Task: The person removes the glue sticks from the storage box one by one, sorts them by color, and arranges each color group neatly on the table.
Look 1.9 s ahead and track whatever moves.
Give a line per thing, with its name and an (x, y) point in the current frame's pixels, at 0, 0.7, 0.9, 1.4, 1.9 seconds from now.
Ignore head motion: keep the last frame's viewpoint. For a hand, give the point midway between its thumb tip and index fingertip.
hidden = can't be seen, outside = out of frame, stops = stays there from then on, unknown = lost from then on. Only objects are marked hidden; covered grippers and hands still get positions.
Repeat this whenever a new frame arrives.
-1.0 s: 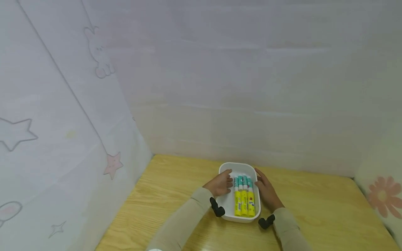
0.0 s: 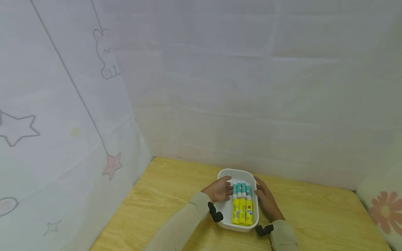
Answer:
teal and white glue stick: (235, 191) (238, 192) (237, 193) (238, 190) (234, 180)
left hand: (226, 181) (233, 190) (232, 191) (232, 186) (228, 175)

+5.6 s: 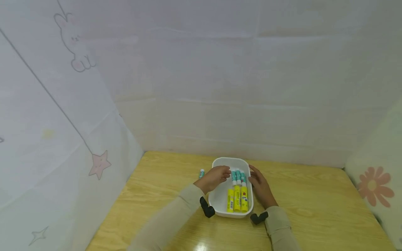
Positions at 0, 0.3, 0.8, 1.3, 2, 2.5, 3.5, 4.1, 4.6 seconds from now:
left hand: (223, 168) (225, 169) (224, 169) (225, 169) (227, 170) (228, 171) (229, 172) stops

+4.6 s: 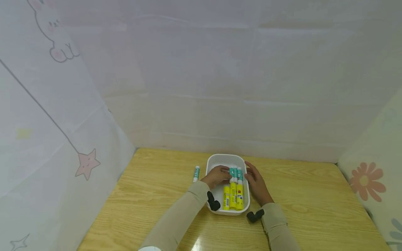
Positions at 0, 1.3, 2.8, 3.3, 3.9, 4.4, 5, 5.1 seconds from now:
teal and white glue stick: (232, 175) (233, 174) (202, 156) (194, 162) (192, 171) (192, 173) stops
left hand: (225, 173) (227, 173) (194, 155) (187, 161) (185, 169) (185, 172) stops

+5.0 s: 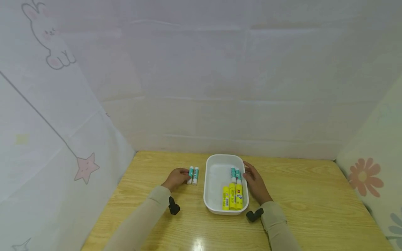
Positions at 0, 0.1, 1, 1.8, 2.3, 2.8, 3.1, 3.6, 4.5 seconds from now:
left hand: (185, 175) (185, 174) (184, 172) (191, 154) (208, 152) (220, 158) (220, 162) (220, 164) (223, 165)

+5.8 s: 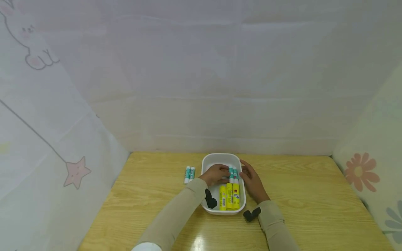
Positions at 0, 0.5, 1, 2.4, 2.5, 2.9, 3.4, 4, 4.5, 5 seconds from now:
teal and white glue stick: (231, 174) (231, 175) (232, 175) (230, 166) (230, 165) (223, 156) (195, 153) (178, 165) (180, 173) (183, 175)
left hand: (224, 171) (225, 172) (226, 172) (223, 164) (223, 163) (217, 155) (188, 151) (171, 162) (174, 170) (177, 172)

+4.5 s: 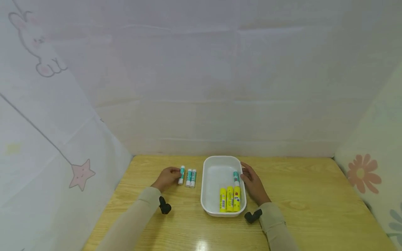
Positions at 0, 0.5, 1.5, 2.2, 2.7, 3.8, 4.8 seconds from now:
teal and white glue stick: (182, 175) (184, 177) (188, 177) (195, 177) stops
left hand: (176, 172) (178, 174) (182, 175) (180, 173) (191, 160) (222, 172) (230, 171)

